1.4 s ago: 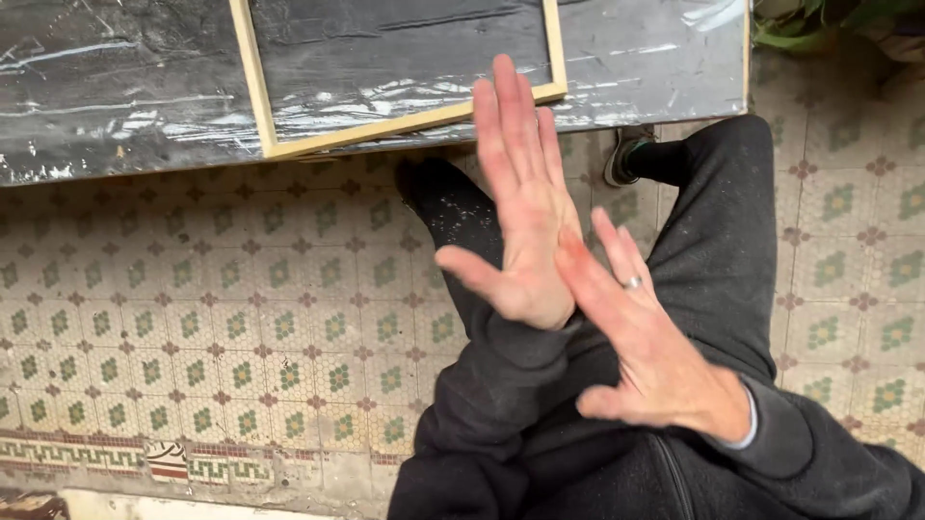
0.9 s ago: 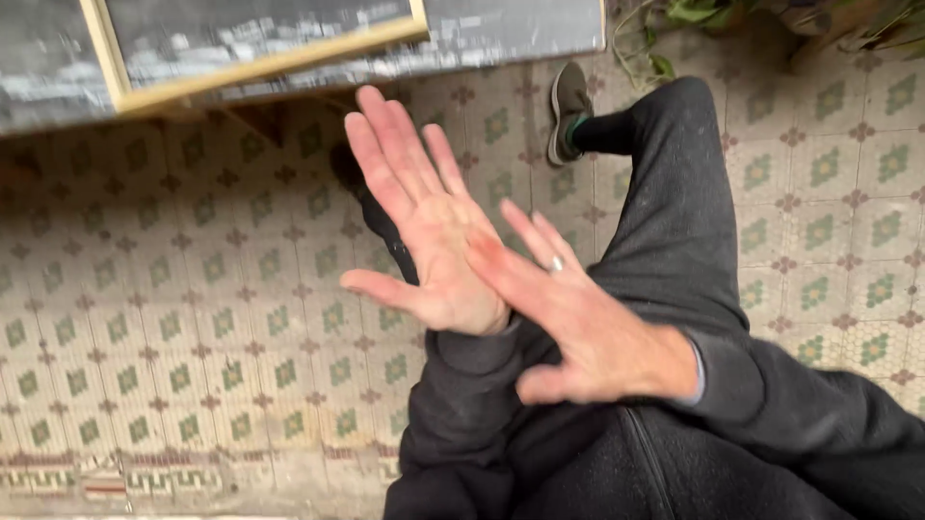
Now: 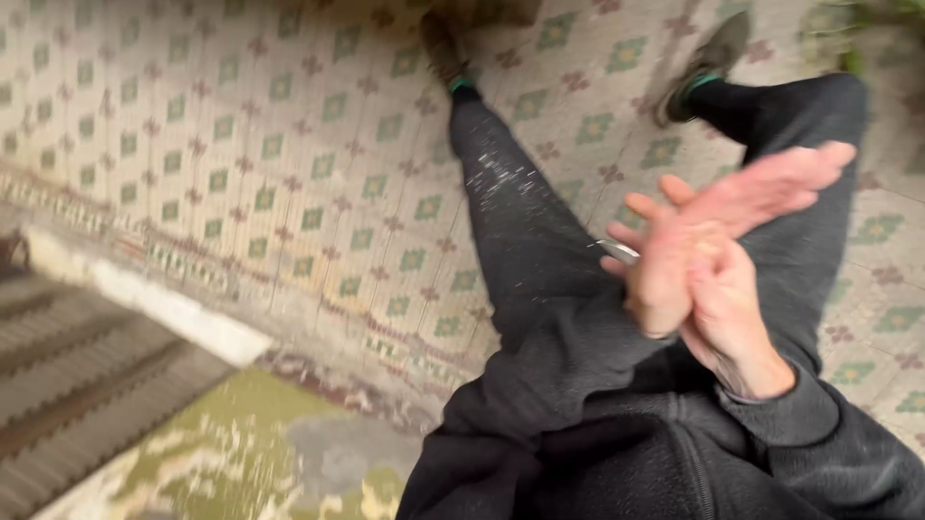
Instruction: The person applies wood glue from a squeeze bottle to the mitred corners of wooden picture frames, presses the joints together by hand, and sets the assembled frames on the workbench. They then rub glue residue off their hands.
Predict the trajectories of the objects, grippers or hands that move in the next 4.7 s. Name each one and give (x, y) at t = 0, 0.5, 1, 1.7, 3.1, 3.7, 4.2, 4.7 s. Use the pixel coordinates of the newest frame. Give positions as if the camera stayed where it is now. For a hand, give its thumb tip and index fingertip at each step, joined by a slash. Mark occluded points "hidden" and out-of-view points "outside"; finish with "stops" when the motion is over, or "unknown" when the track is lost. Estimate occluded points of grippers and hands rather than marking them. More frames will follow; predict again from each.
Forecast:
left hand: (618, 231)/(654, 200) (540, 248)/(628, 159) (582, 223)/(622, 156) (551, 223)/(667, 66) (622, 122)/outside (675, 101)/(716, 147) (803, 101)/outside (860, 170)/(894, 82)
right hand: (678, 258)/(656, 184) (641, 265)/(608, 242) (608, 210)/(600, 182) (632, 173)/(622, 124) (736, 141)/(686, 100) (735, 162)/(776, 60) (768, 266)/(766, 115) (737, 273)/(784, 97)

